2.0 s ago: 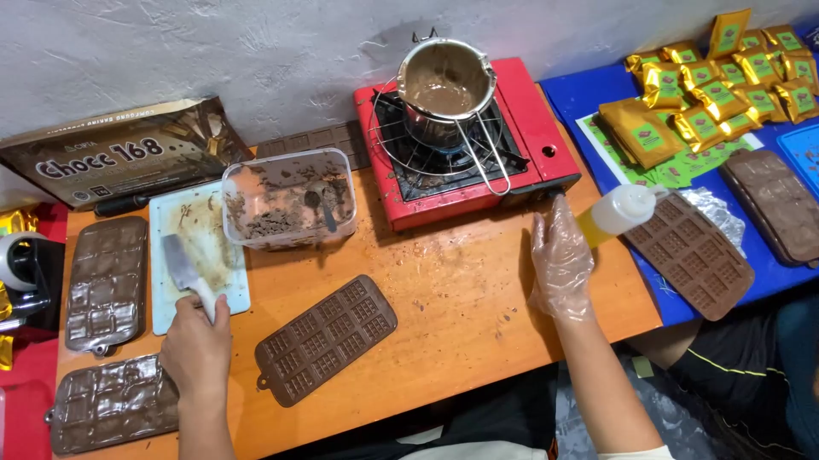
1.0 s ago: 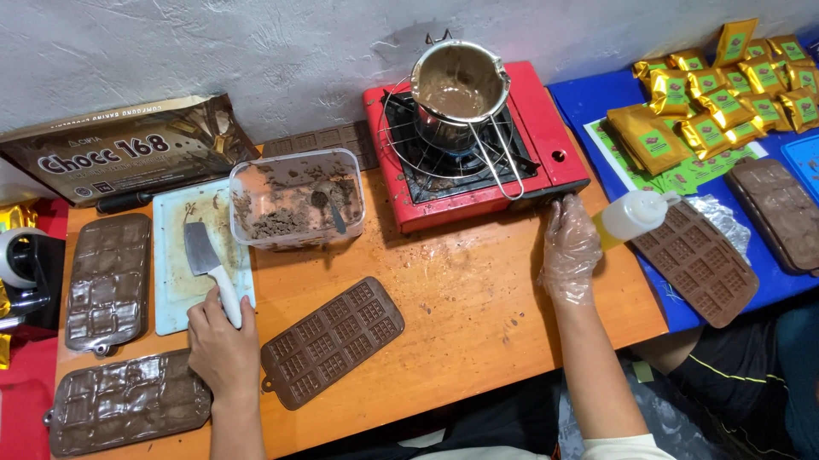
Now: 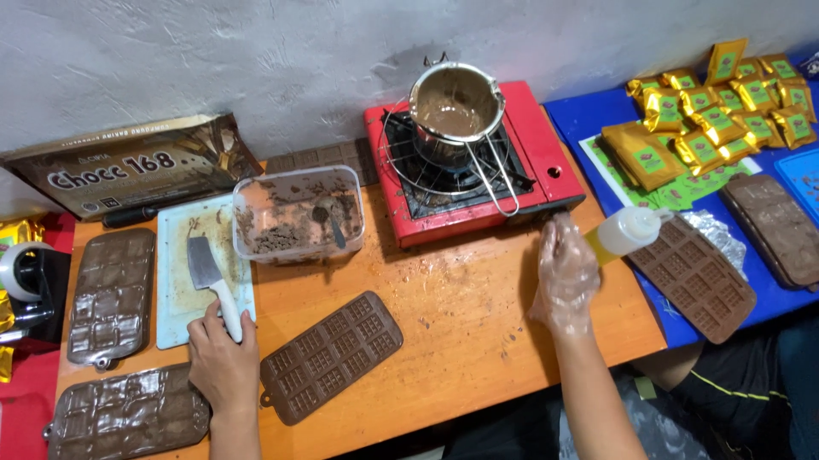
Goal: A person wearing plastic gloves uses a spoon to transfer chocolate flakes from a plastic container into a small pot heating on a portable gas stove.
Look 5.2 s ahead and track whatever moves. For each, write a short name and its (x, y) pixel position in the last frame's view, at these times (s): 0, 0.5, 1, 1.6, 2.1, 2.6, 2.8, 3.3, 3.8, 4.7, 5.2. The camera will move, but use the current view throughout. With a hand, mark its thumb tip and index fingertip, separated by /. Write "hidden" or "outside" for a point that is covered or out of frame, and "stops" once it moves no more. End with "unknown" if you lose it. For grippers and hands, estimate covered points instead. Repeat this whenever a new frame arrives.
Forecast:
steel melting pot with wire handle: (457, 105) (456, 110) (456, 112) (463, 93) (467, 74) (465, 82) (465, 87) (467, 73) (458, 107) stops
left hand: (247, 315)/(217, 305) (246, 316)/(218, 304) (244, 317)/(218, 307) (244, 316)/(218, 306) (245, 317)/(219, 306) (245, 317)/(218, 306) (246, 317)/(219, 305) (246, 317)/(219, 305) (246, 317)/(219, 304) (226, 253)/(225, 247) (241, 253)/(237, 253)
right hand: (556, 225)/(553, 222) (508, 199)/(495, 221) (515, 199)/(500, 223) (522, 191)/(511, 219) (529, 180)/(516, 208) (525, 186)/(513, 216) (520, 190)/(511, 217) (526, 181)/(515, 210) (506, 202)/(499, 229) (486, 272)/(474, 285) (424, 291)/(420, 295)

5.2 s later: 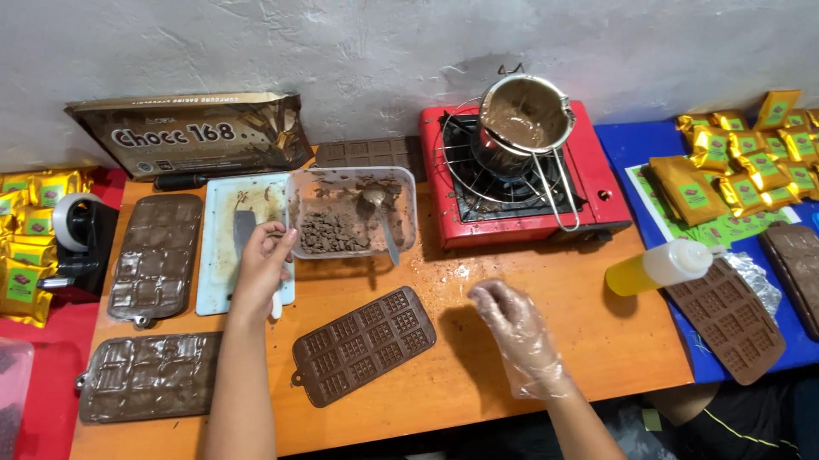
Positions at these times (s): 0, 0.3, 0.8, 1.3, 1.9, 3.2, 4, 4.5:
metal spoon: (384, 222) (385, 223) (389, 214) (404, 238) (359, 228) (370, 247) (413, 232) (398, 236)
left hand: (293, 231)/(287, 230) (298, 237)/(290, 236) (311, 252)/(295, 251) (312, 254)/(299, 252) (314, 253)/(299, 250) (318, 252)/(303, 249) stops
right hand: (470, 292)/(464, 295) (399, 278)/(400, 257) (401, 238)/(395, 223) (411, 241)/(412, 238) (378, 250)/(374, 240) (382, 266)/(373, 255) (423, 237)/(421, 238) (419, 235)/(411, 239)

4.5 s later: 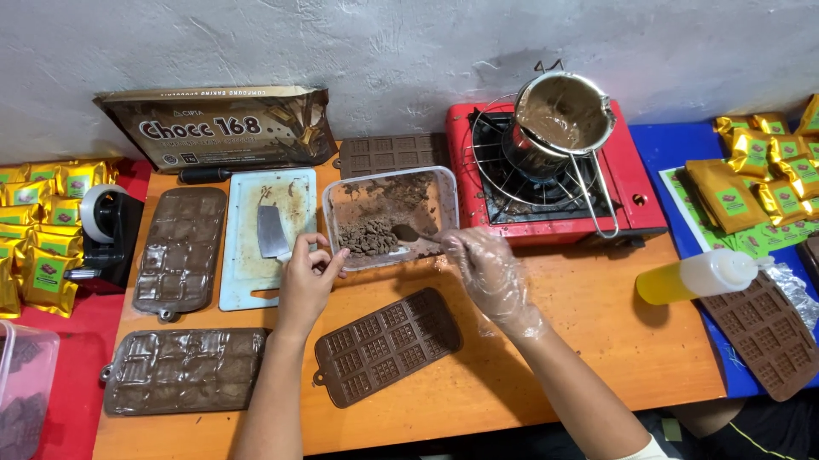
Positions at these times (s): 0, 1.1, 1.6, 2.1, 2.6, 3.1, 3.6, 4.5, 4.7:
metal spoon: (424, 238) (415, 240) (403, 242) (414, 234) (426, 229) (431, 227) (446, 213) (616, 120) (613, 117)
left hand: (345, 252)/(330, 248) (346, 254)/(328, 240) (346, 251)/(332, 232) (342, 247)/(332, 230) (341, 247)/(330, 228) (337, 246)/(328, 227) (337, 245)/(328, 227) (335, 248)/(318, 225) (335, 249)/(318, 225)
right hand: (449, 239)/(440, 241) (448, 231)/(427, 245) (426, 232)/(410, 251) (466, 223)/(440, 226) (475, 230)/(452, 227) (486, 227)/(460, 224) (517, 213)/(484, 211) (666, 140)/(644, 129) (642, 153)/(636, 133)

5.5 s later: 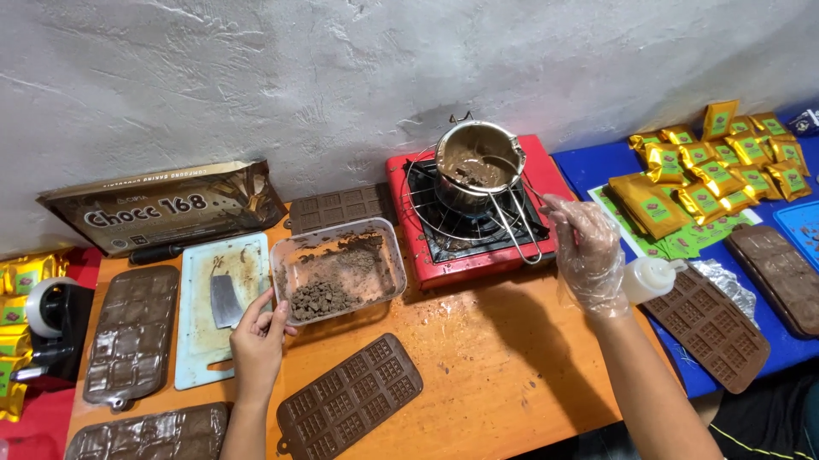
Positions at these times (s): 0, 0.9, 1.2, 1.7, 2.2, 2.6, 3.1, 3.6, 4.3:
metal spoon: (518, 180) (357, 283) (340, 294) (338, 302) (390, 280) (365, 288) (360, 289) (373, 278) (483, 180)
right hand: (552, 213)/(546, 196) (373, 304)/(366, 294) (361, 318)/(352, 309) (351, 316)/(341, 308) (398, 288)/(395, 280) (377, 289)/(372, 293) (389, 275)/(373, 279) (409, 273)/(392, 271) (546, 190)/(520, 185)

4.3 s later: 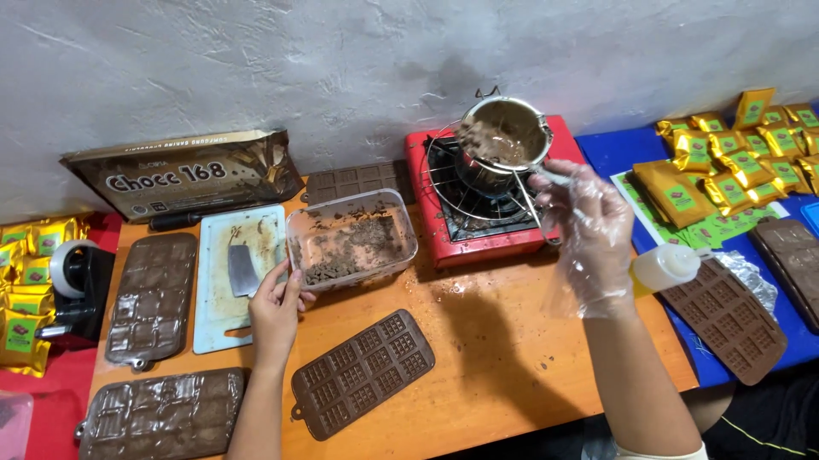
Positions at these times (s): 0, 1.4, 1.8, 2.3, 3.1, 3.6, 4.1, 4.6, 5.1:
steel melting pot with wire handle: (504, 137) (504, 137) (504, 137) (506, 136) (538, 91) (528, 105) (505, 136) stops
metal spoon: (508, 156) (389, 249) (395, 257) stops
left hand: (298, 273)/(290, 261) (297, 275)/(289, 262) (297, 276)/(288, 261) (298, 279)/(288, 260) (298, 280)/(287, 260) (297, 279)/(287, 260) (299, 280)/(287, 258) (298, 287)/(281, 261) (306, 289)/(285, 253)
right hand: (577, 165)/(549, 160) (425, 242)/(421, 234) (516, 261)/(490, 259) (562, 206)/(546, 247) (604, 175)/(578, 217) (587, 189)/(565, 234) (554, 209)/(538, 246) (576, 213)/(533, 242) (411, 300)/(426, 265)

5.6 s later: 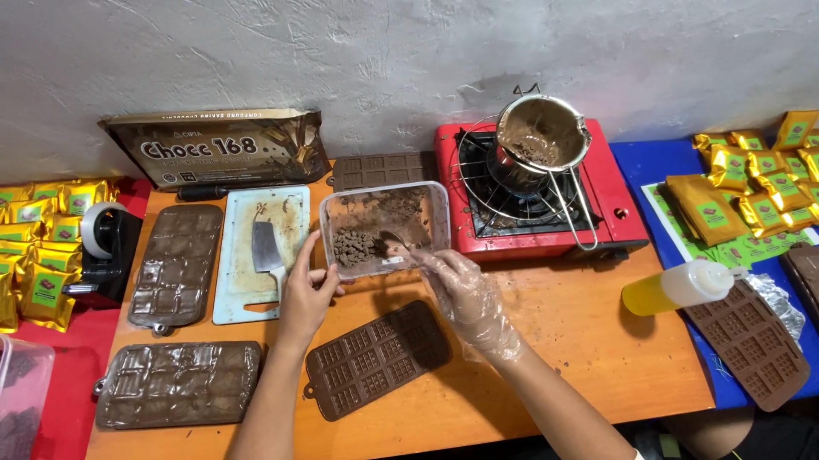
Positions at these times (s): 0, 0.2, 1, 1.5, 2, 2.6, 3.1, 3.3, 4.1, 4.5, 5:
metal spoon: (404, 250) (390, 253) (405, 248) (399, 254) (392, 236) (411, 248) (401, 250) (405, 251) (380, 241) (424, 249) (402, 246)
left hand: (333, 270)/(319, 233) (336, 268)/(325, 258) (338, 274)/(329, 263) (337, 270)/(323, 252) stops
right hand: (423, 270)/(416, 261) (410, 276)/(405, 268) (433, 254)/(416, 250) (445, 247)/(425, 244) (418, 259)/(409, 250) (440, 244)/(421, 247) (430, 246)/(410, 248) (452, 243)/(428, 240) (404, 269)/(397, 258) (440, 263)/(433, 252) (431, 243)/(412, 241)

